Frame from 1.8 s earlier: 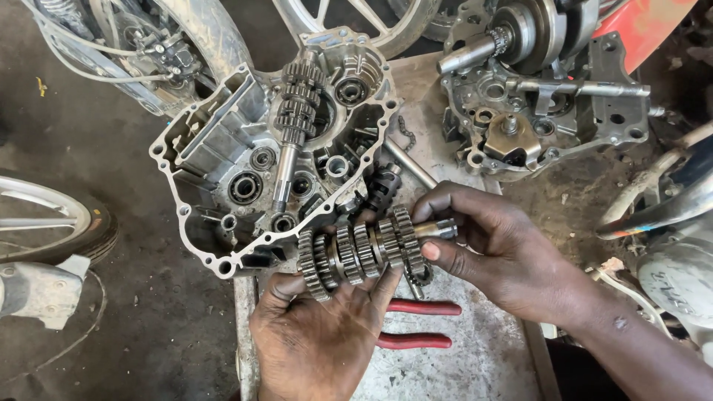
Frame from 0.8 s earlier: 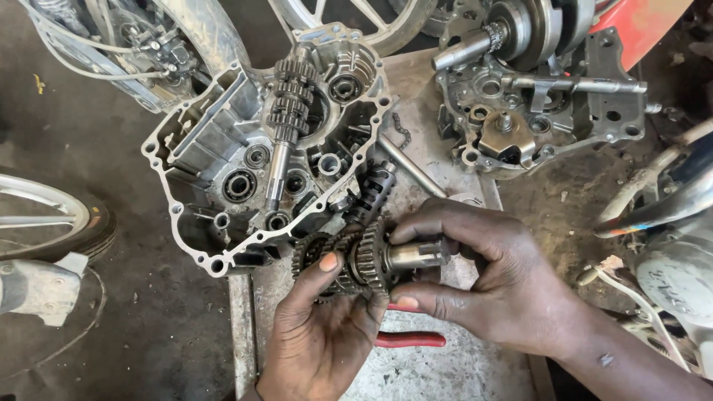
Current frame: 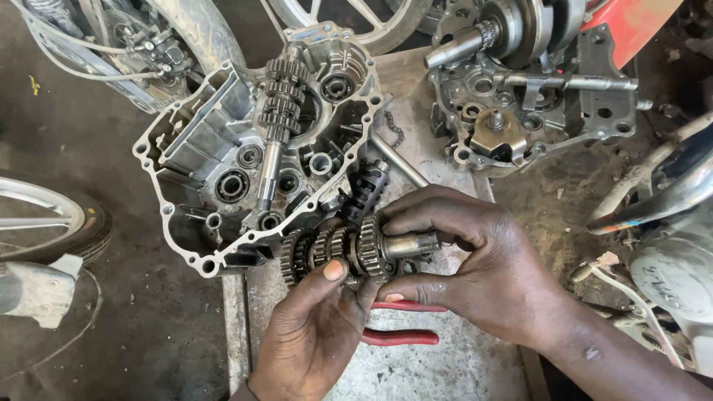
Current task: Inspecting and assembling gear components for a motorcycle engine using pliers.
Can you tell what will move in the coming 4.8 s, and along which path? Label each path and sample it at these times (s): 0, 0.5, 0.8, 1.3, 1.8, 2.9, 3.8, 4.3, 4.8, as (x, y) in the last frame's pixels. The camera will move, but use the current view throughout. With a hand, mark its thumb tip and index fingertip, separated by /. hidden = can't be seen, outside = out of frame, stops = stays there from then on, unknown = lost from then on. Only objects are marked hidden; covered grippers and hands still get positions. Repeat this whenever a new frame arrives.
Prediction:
gear shaft with large stacked gears: (343, 253) (342, 247) (339, 251) (340, 258) (359, 263) (359, 273) (349, 273) (343, 266) (364, 283)
large steel spur gear: (371, 248) (376, 240) (373, 242) (371, 253) (385, 251) (385, 258) (410, 206) (435, 179) (406, 222)
left hand: (337, 267)/(340, 256) (305, 224)/(336, 201) (275, 220)/(324, 205) (280, 235)/(349, 234) (355, 263)/(346, 243) (359, 257)/(359, 238) (348, 254)/(364, 242) (351, 249)/(377, 235) (346, 262)/(376, 244)
right hand: (383, 296)/(383, 238) (387, 273)/(383, 227) (389, 261)/(385, 227) (390, 269)/(384, 239) (408, 261)/(396, 233) (396, 303)/(371, 219) (421, 241)/(418, 203) (422, 212)/(418, 206) (407, 225)/(399, 234)

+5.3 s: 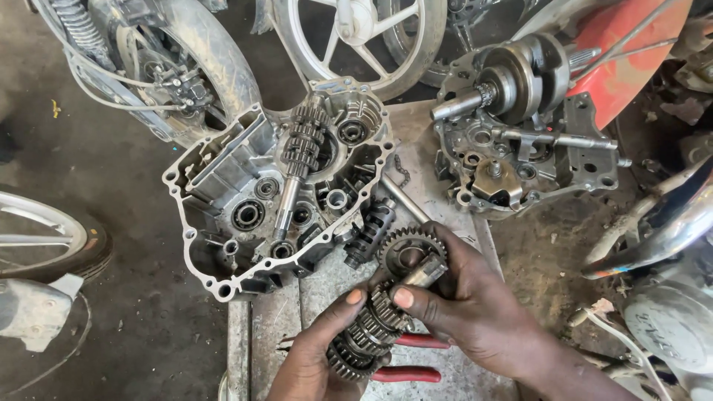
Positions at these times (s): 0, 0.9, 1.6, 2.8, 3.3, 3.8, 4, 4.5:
gear shaft with large stacked gears: (379, 317) (386, 333) (375, 341) (380, 351) (378, 355) (379, 347) (371, 339) (377, 340)
large steel spur gear: (410, 255) (402, 251) (394, 256) (388, 329) (389, 335) (388, 321) (381, 309) (385, 311)
thin metal washer ring: hidden hidden hidden (391, 329) (394, 329) (425, 245) (416, 253) (407, 261)
left hand: (393, 276)/(417, 259) (375, 305)/(397, 255) (350, 319)/(391, 269) (358, 344)/(373, 256) (365, 348)/(405, 280) (367, 335)/(398, 286) (349, 329)/(385, 282) (362, 330)/(391, 284)
right hand: (436, 246)/(415, 268) (427, 261)/(411, 221) (397, 336)/(368, 234) (403, 391)/(364, 256) (408, 386)/(363, 260) (467, 271)/(433, 234) (457, 283)/(431, 243) (419, 276)/(388, 232)

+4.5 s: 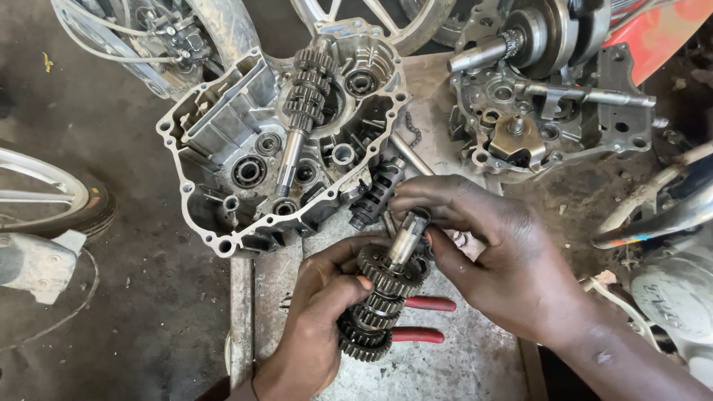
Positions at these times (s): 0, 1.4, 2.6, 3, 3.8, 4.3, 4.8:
large steel spur gear: (391, 270) (398, 282) (400, 294) (402, 293) (412, 279) stops
thin metal washer ring: (417, 218) (432, 239) (411, 286) (412, 285) (420, 270) stops
left hand: (367, 288)/(397, 243) (391, 282)/(416, 252) (389, 305)/(408, 247) (394, 306)/(410, 244) (412, 292)/(408, 249) (416, 291)/(425, 254) (409, 295)/(396, 255)
right hand: (428, 234)/(398, 187) (442, 250)/(419, 230) (422, 305)/(399, 278) (416, 300)/(401, 281) (430, 287)/(413, 271) (432, 291)/(406, 272) (430, 293)/(412, 269)

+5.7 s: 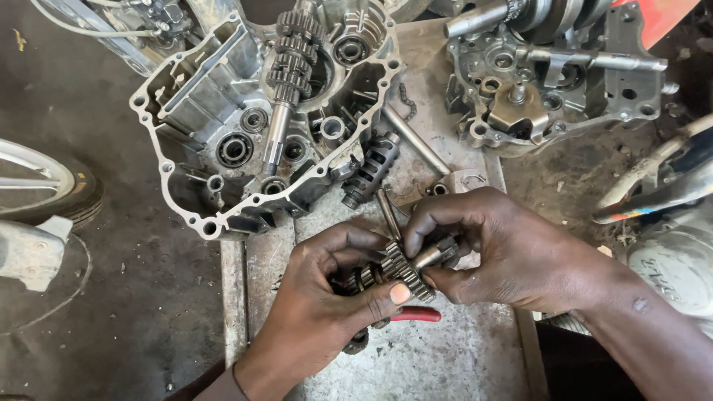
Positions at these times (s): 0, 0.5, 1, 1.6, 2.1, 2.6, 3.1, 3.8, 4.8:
gear shaft with large stacked gears: (388, 278) (375, 276) (379, 277) (372, 276) (369, 272) (363, 276) (361, 271) (342, 261) (337, 262)
large steel spur gear: (409, 272) (395, 245) (394, 237) (374, 227) (371, 227) (366, 233) (363, 227) (339, 219) (334, 223)
thin metal washer ring: (417, 265) (403, 232) (400, 223) hidden hidden hidden hidden hidden hidden
steel shift fork: (438, 190) (438, 190) (438, 190) (438, 190) (438, 190) (438, 190) (438, 190) (438, 190) (447, 156)
left hand: (414, 288)/(397, 253) (381, 262)/(377, 224) (371, 244)/(393, 203) (363, 231)/(381, 228) (358, 231)/(382, 224) (335, 234)/(395, 241) (329, 224)/(396, 245) (304, 224)/(365, 226) (308, 225)/(359, 223)
right hand: (427, 277)/(407, 265) (411, 242)/(396, 204) (410, 231)/(426, 178) (392, 245)/(388, 219) (404, 225)/(386, 223) (438, 167)/(435, 187) (399, 210)/(387, 204) (458, 182)/(440, 185) (445, 192)/(438, 162)

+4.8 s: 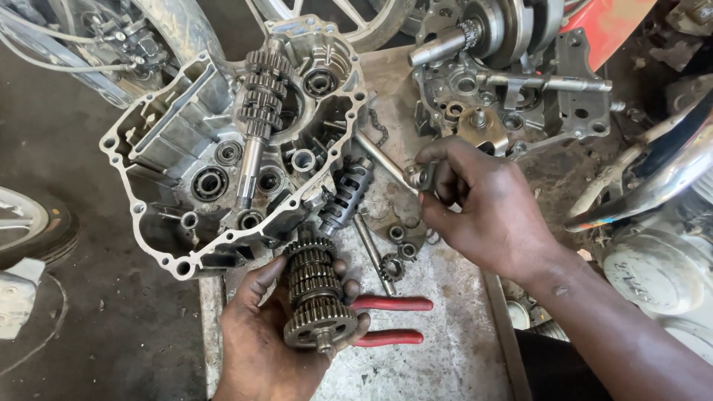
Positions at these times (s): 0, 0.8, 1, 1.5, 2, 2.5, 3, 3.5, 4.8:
gear shaft with large stacked gears: (315, 290) (317, 291) (318, 293) (315, 289) (329, 305) (329, 273) (342, 273) (344, 270) (317, 272)
large steel spur gear: (311, 251) (311, 252) (312, 251) (308, 252) (323, 266) (338, 265) (351, 270) (352, 266) (344, 260)
small steel pinion gear: (391, 267) (391, 267) (391, 267) (392, 265) (393, 255) (404, 196) (450, 146) (437, 145) (415, 139)
steel shift fork: (417, 178) (422, 204) (419, 206) (412, 208) stops
left hand: (284, 255)/(336, 248) (318, 265)/(337, 256) (324, 275)/(336, 262) (337, 281)/(336, 260) (356, 286)/(344, 251) (330, 283)/(344, 257) (341, 284)/(348, 264) (352, 287)/(351, 244) (269, 140)/(235, 104)
right hand: (418, 212)/(410, 184) (401, 221)/(395, 194) (404, 224)/(398, 199) (391, 248)/(387, 222) (378, 254)/(373, 227) (408, 214)/(402, 188) (447, 153)/(456, 144) (433, 160)/(441, 139) (412, 155)/(418, 140)

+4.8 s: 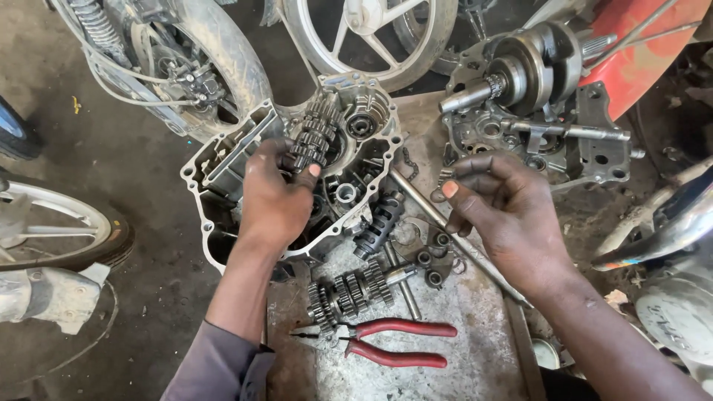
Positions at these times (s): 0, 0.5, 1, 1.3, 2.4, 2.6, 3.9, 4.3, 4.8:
long splined shaft with small gears: (312, 145) (293, 133) (402, 273) (398, 269) (390, 272) (389, 276) (368, 300) (365, 296) (367, 293)
small steel pinion gear: (447, 178) (451, 179) (443, 204) (444, 206) (423, 233) (424, 238) (404, 357) (404, 348) (405, 341)
left hand: (317, 174)/(290, 142) (264, 155)/(274, 141) (433, 294)/(427, 279) (425, 285)/(423, 272) (407, 287)/(386, 281) (406, 295)/(405, 278) (420, 314)/(388, 281) (416, 306)/(379, 281) (423, 304)/(384, 277)
right hand: (444, 192)/(449, 179) (448, 190)/(453, 177) (447, 198)/(431, 198) (454, 202)/(422, 202) (441, 243)/(405, 211) (444, 247)/(408, 215) (405, 358)/(379, 326) (402, 372)/(376, 315) (419, 370)/(378, 307)

